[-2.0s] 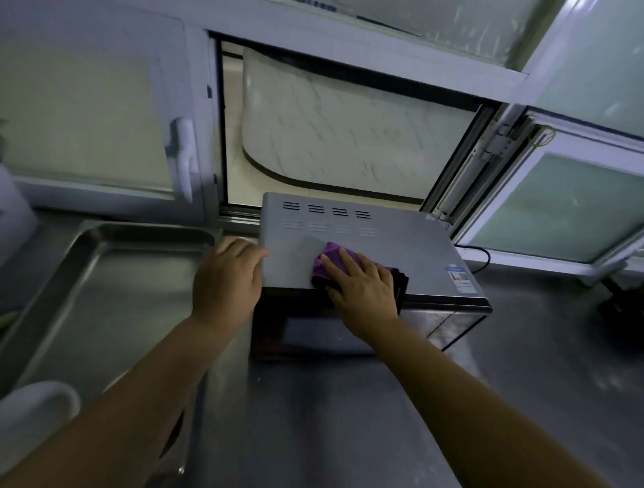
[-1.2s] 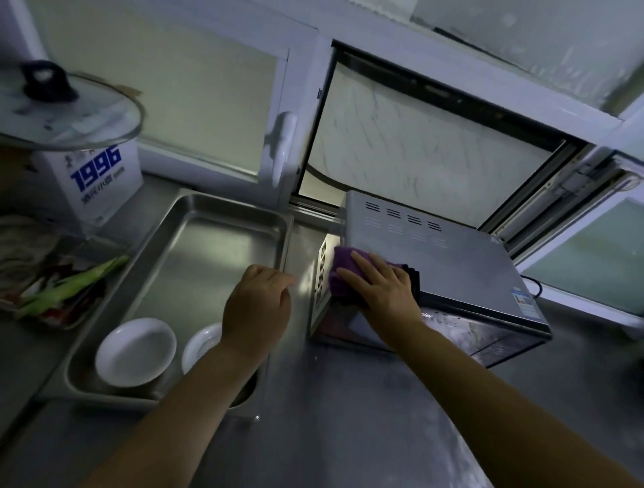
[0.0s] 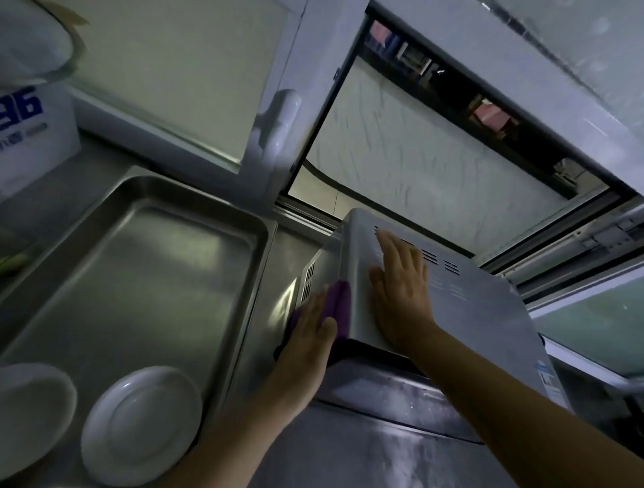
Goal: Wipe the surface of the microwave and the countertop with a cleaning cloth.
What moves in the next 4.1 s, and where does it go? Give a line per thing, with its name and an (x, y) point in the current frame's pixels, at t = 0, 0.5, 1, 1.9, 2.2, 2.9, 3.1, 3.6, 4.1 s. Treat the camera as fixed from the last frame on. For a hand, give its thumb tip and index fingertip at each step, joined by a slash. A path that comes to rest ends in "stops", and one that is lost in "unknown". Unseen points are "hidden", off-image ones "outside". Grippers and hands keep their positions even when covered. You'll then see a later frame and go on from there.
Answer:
purple and black cleaning cloth: (324, 314) (339, 229) (334, 253) (316, 275) (320, 242) (299, 337) (295, 360) (302, 289) (316, 247)
left hand: (330, 319)/(325, 285) (343, 226)/(338, 208) (344, 253)/(343, 228) (321, 275)/(319, 256) (325, 241)/(322, 226) (302, 348)/(304, 315) (297, 366)/(302, 331) (307, 287)/(310, 268) (320, 244)/(322, 231)
right hand: (371, 266)/(379, 232) (368, 264)/(374, 232) (373, 262)/(376, 235) (358, 268)/(364, 236) (356, 270)/(353, 246) (356, 271)/(355, 248) (356, 274)/(355, 250) (353, 272)/(353, 246) (357, 269)/(358, 242)

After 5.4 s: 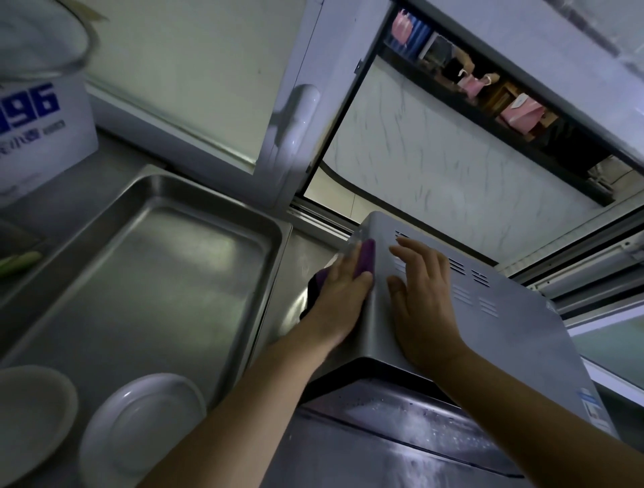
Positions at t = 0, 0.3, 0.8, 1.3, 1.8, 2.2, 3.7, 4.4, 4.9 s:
purple and black cleaning cloth: (344, 270) (340, 275) (317, 310) (333, 318) (302, 351) (338, 362) (365, 386) (515, 427) (603, 441)
left hand: (370, 271)/(363, 238) (353, 268)/(352, 246) (333, 307)/(331, 281) (357, 318)/(355, 276) (319, 355)/(321, 316) (378, 372)/(375, 320) (400, 412)/(408, 358) outside/(570, 422) outside
right hand: (388, 277)/(391, 247) (393, 278)/(394, 248) (390, 278)/(393, 248) (391, 277)/(396, 249) (391, 277)/(396, 249) (392, 277)/(397, 249) (575, 342)/(587, 313) (626, 461)/(643, 432) outside

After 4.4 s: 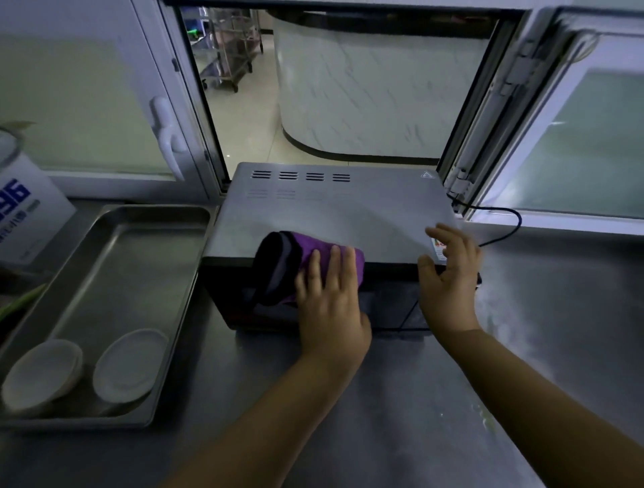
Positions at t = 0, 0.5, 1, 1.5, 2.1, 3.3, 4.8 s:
purple and black cleaning cloth: (305, 262) (409, 253) (440, 256) (528, 316) (530, 332) (474, 276) (438, 237)
left hand: (357, 306)/(345, 244) (440, 309)/(466, 244) (457, 280)/(480, 245) (558, 331)/(565, 287) (491, 252)/(505, 255) (469, 232)/(460, 220) (461, 232)/(459, 211)
right hand: (428, 260)/(427, 232) (513, 311)/(523, 283) (530, 326)/(536, 298) (543, 329)/(540, 291) (531, 326)/(539, 305) (468, 288)/(471, 265) (436, 245)/(435, 232)

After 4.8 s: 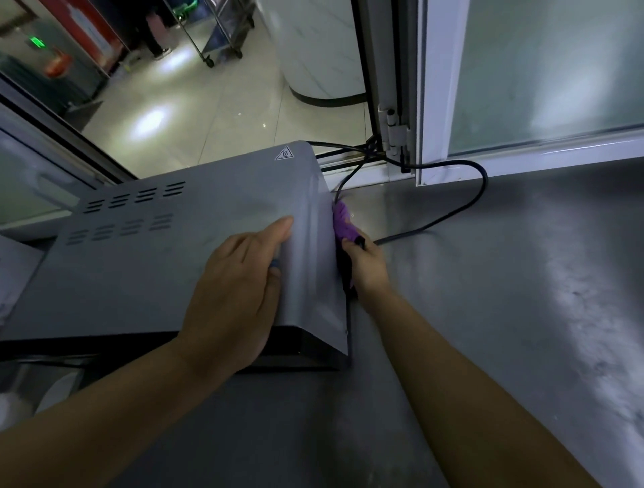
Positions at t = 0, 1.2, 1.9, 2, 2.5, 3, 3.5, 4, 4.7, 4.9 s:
purple and black cleaning cloth: (345, 231) (336, 222) (331, 265) (331, 240) (328, 208) (327, 331) (316, 166) (342, 212) (327, 199) (343, 237)
right hand: (343, 244)/(340, 225) (328, 235)/(331, 213) (323, 291)/(332, 249) (323, 262)/(328, 225) (320, 231)/(325, 194) (305, 379)/(311, 314) (312, 180)/(315, 149) (336, 221)/(335, 203) (319, 221)/(321, 191) (336, 249)/(331, 237)

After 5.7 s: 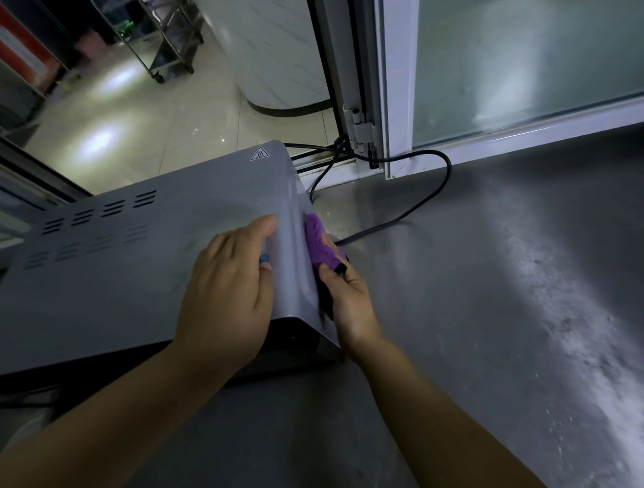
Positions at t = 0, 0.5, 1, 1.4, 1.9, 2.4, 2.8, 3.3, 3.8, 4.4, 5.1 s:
purple and black cleaning cloth: (322, 250) (317, 257) (330, 273) (323, 271) (334, 292) (322, 301) (342, 323) (329, 324) (290, 352) (189, 402) (65, 421)
left hand: (258, 262)/(267, 222) (257, 262)/(266, 222) (259, 262)/(265, 223) (259, 262)/(263, 224) (259, 262)/(266, 224) (256, 262)/(264, 223) (257, 260)/(267, 224) (255, 263)/(268, 230) (163, 269)/(178, 223) outside outside
right hand: (315, 265)/(308, 247) (311, 286)/(308, 250) (323, 290)/(316, 274) (318, 293)/(315, 262) (325, 314)/(319, 292) (307, 339)/(308, 292) (331, 349)/(325, 321) (315, 362)/(311, 319) (271, 380)/(298, 334) (172, 394)/(179, 378) (46, 450)/(39, 398)

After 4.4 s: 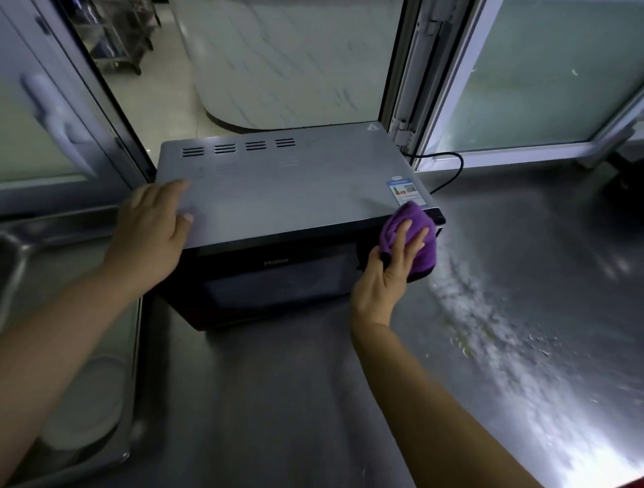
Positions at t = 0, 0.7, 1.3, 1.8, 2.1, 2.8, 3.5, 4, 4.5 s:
purple and black cleaning cloth: (409, 239) (299, 267) (235, 276) (184, 298) (301, 282) (277, 293) (273, 300) (388, 278) (228, 321)
left hand: (182, 211)/(180, 184) (189, 218)/(195, 185) (200, 215)/(220, 185) (208, 219)/(226, 187) (233, 227)/(252, 192) (238, 236)/(259, 201) (237, 246)/(256, 203) (238, 256)/(258, 201) (238, 257)/(256, 204)
right hand: (377, 249)/(412, 220) (271, 295)/(280, 250) (200, 283)/(233, 256) (142, 313)/(186, 277) (274, 279)/(311, 267) (243, 296)/(279, 274) (244, 301)/(278, 286) (362, 283)/(394, 277) (198, 324)/(229, 306)

